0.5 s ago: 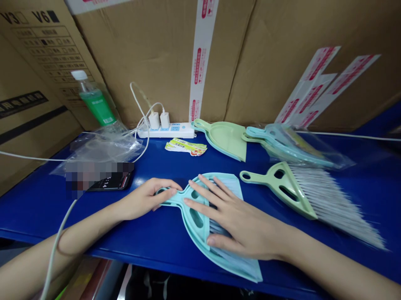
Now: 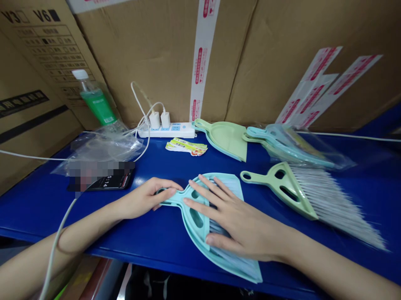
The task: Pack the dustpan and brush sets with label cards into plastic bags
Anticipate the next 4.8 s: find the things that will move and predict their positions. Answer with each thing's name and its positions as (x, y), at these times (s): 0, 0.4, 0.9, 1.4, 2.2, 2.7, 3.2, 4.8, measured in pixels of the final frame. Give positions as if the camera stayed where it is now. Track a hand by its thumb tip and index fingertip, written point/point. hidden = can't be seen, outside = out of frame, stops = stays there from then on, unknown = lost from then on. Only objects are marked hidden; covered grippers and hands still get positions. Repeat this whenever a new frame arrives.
light blue dustpan and brush set: (209, 223) (208, 224) (209, 222) (210, 220) (211, 218) (209, 219) (210, 219) (204, 215)
left hand: (180, 191)/(185, 193) (178, 192)/(185, 192) (176, 193)/(183, 194) (175, 193)/(183, 197) (155, 202)/(198, 208) (156, 201)/(194, 208) (158, 203)/(193, 208) (157, 203)/(187, 207)
right hand: (201, 242)/(182, 201) (199, 242)/(181, 202) (202, 246)/(184, 196) (208, 236)/(197, 185) (214, 218)/(204, 183) (219, 208)/(210, 191) (228, 202)/(223, 201) (201, 152)/(201, 156)

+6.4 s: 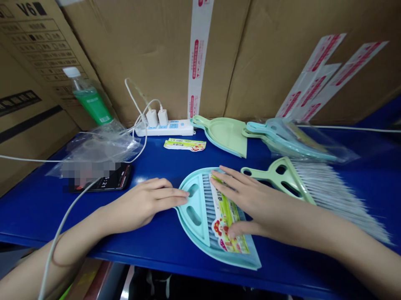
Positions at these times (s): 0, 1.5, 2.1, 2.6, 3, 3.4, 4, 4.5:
light blue dustpan and brush set: (207, 215) (206, 216) (206, 216) (207, 216) (206, 217) (212, 213) (214, 211) (217, 210)
yellow-green label card: (226, 212) (228, 216) (228, 216) (228, 216) (228, 216) (228, 216) (234, 215) (245, 212)
clear plastic bag: (98, 152) (98, 152) (98, 152) (98, 152) (98, 152) (98, 152) (97, 156) (113, 159)
green hand brush: (303, 182) (310, 183) (316, 181) (319, 183) (328, 192) stops
left hand: (157, 198)/(190, 204) (159, 198)/(189, 204) (161, 198)/(189, 204) (158, 198)/(191, 205) (159, 197)/(189, 205) (142, 168)/(154, 158) (142, 160)/(134, 155) (150, 168)/(153, 165)
right hand: (223, 235)/(204, 182) (246, 171)/(235, 172) (256, 171)/(243, 171) (247, 170)/(237, 167) (223, 171)/(215, 174) (235, 169)/(225, 175) (218, 172)/(223, 175) (222, 168)/(238, 173)

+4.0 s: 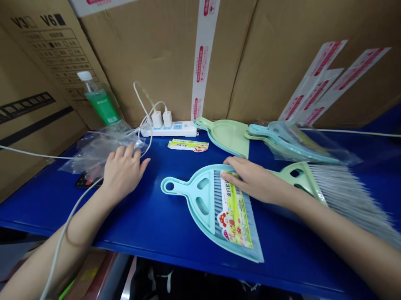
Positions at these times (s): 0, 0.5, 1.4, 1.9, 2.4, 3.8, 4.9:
light blue dustpan and brush set: (215, 208) (218, 207) (233, 195) (233, 199) (233, 199) (212, 204) (202, 202)
yellow-green label card: (234, 211) (244, 208) (264, 197) (266, 203) (267, 204) (237, 209) (219, 203)
clear plastic bag: (105, 153) (121, 155) (160, 181) (158, 183) (159, 183) (172, 189) (175, 194)
left hand: (148, 158)/(140, 154) (155, 165)/(157, 163) (165, 205)/(188, 204) (173, 208)/(177, 215) (174, 210)/(170, 216) (188, 217)/(185, 223) (162, 181)/(168, 184)
right hand: (220, 171)/(225, 174) (224, 168)/(239, 173) (236, 159)/(258, 164) (235, 163)/(256, 169) (234, 164)/(255, 169) (224, 167)/(237, 174) (218, 168)/(221, 169)

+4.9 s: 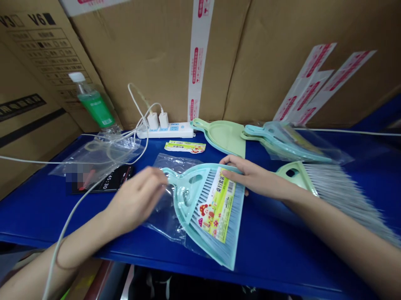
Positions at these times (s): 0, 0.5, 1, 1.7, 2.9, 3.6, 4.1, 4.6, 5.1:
light blue dustpan and brush set: (200, 206) (201, 208) (199, 208) (199, 211) (198, 209) (194, 200) (187, 192) (189, 196) (190, 195)
yellow-green label card: (217, 206) (217, 209) (215, 209) (216, 213) (213, 210) (203, 193) stops
clear plastic bag: (172, 200) (169, 201) (167, 204) (170, 207) (176, 207) (188, 203) (200, 203) stops
left hand: (158, 186)/(165, 188) (152, 176)/(153, 181) (155, 176)/(154, 182) (156, 181)/(152, 185) (152, 182)/(142, 194) (147, 177)/(140, 190) (140, 173)/(136, 184) (143, 168)/(142, 174) (149, 173)/(153, 175)
right hand: (215, 170)/(218, 171) (214, 173)/(219, 172) (215, 169)/(219, 174) (215, 170)/(217, 181) (222, 177)/(222, 173) (220, 182)/(211, 162) (231, 181)/(215, 152) (226, 180)/(225, 182) (225, 184)/(216, 185)

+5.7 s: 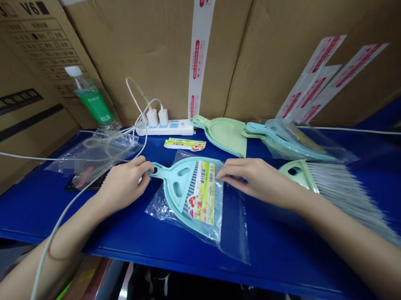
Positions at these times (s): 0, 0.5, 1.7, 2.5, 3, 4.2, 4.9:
light blue dustpan and brush set: (189, 193) (188, 193) (187, 191) (192, 190) (195, 186) (195, 183) (199, 182)
clear plastic bag: (200, 203) (201, 202) (201, 203) (207, 206) (207, 208) (200, 205) (200, 201)
left hand: (145, 171)/(149, 174) (145, 172)/(149, 175) (148, 168)/(146, 174) (171, 214)/(174, 210) (162, 193)/(166, 206) (176, 219)/(178, 212) (173, 206)/(170, 213)
right hand: (224, 175)/(216, 183) (216, 180)/(211, 170) (224, 177)/(227, 170) (241, 172)/(240, 179) (245, 183)/(241, 184) (247, 211)/(251, 217) (250, 217)/(253, 225)

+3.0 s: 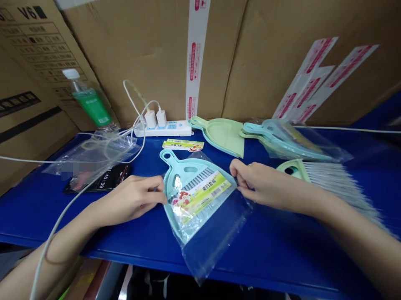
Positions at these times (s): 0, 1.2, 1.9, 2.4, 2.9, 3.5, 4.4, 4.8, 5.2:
clear plastic bag: (204, 209) (198, 206) (198, 201) (198, 202) (198, 202) (197, 202) (197, 200) (197, 191) (196, 189)
left hand: (160, 195)/(164, 208) (173, 220)/(176, 213) (171, 208)/(167, 215) (168, 208)/(167, 215) (165, 252)/(170, 220) (155, 230)/(148, 239) (170, 219)/(166, 215) (169, 212)/(167, 218) (170, 208)/(165, 219)
right hand: (242, 184)/(238, 184) (244, 211)/(247, 217) (247, 217)/(250, 225) (227, 213)/(224, 214) (226, 211)/(231, 220) (220, 207)/(221, 212) (219, 266)/(212, 222) (219, 227)/(211, 223) (214, 211)/(215, 224)

